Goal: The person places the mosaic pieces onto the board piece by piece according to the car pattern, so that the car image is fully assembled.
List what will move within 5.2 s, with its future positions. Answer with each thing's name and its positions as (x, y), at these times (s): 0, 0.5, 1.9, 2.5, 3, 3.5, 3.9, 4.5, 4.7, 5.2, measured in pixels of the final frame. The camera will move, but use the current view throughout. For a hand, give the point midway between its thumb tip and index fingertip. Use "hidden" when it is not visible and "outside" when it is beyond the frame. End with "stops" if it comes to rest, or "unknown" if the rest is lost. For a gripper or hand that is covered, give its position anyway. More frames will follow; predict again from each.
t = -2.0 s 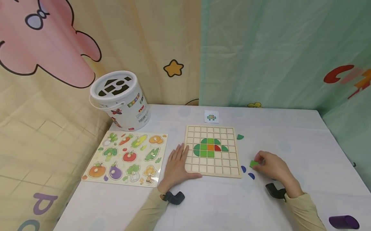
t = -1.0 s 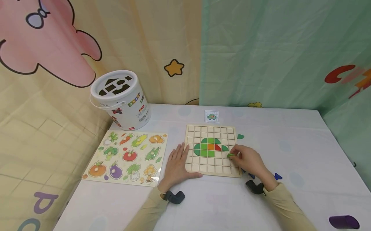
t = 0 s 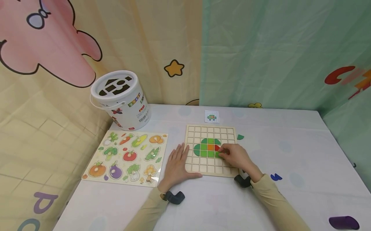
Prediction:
dark green quarter-circle tile: (240, 137) (240, 137) (240, 137) (239, 137) (239, 137) (241, 140) (242, 139) (245, 141) (245, 143) (234, 149)
right hand: (218, 155) (219, 154) (232, 152) (242, 136) (240, 136) (240, 139) (240, 141) (244, 143) (246, 144) (236, 150)

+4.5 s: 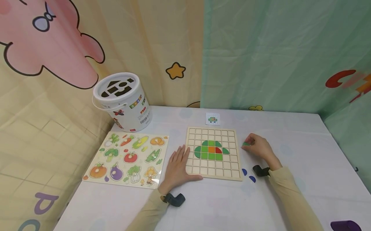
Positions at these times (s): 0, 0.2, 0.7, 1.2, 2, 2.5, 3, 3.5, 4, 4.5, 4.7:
dark green quarter-circle tile: (246, 144) (245, 145) (235, 151) (226, 157) stops
right hand: (245, 146) (247, 146) (237, 153) (227, 158) (227, 158) (228, 159) (240, 159) (248, 169) (245, 173) stops

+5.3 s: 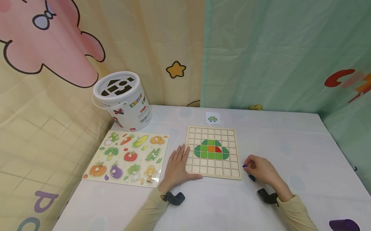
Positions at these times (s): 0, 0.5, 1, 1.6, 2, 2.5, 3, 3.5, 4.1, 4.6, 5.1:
blue semicircle tile: (245, 166) (231, 160) (208, 161) (202, 162) stops
right hand: (244, 168) (230, 163) (208, 163) (202, 163) (202, 162) (202, 163) (203, 162) (206, 162) (237, 172) (251, 180) (250, 176)

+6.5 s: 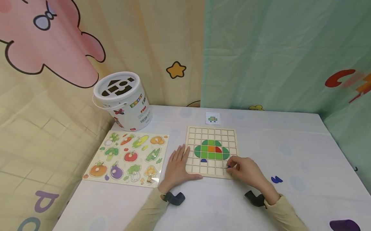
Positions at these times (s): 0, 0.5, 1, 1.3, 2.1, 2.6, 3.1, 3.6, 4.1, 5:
blue semicircle tile: (229, 167) (210, 164) (203, 163) stops
right hand: (227, 170) (209, 166) (202, 165) (201, 165) (203, 165) (201, 165) (202, 165) (203, 164) (211, 163) (274, 176)

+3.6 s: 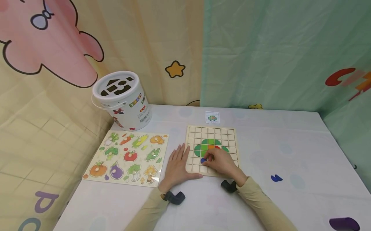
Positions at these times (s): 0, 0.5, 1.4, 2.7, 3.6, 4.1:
blue semicircle tile: (278, 177) (278, 177) hidden (267, 169) (263, 166) (259, 163)
right hand: (203, 163) (211, 162) (274, 175) (267, 171) (267, 169) (262, 167)

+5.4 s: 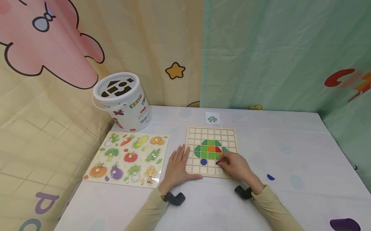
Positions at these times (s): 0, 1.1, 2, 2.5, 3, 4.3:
blue semicircle tile: (271, 177) (271, 177) (271, 177) (271, 177) (265, 175) (237, 165)
right hand: (218, 165) (218, 164) (257, 169) (269, 178) (265, 179) (237, 169)

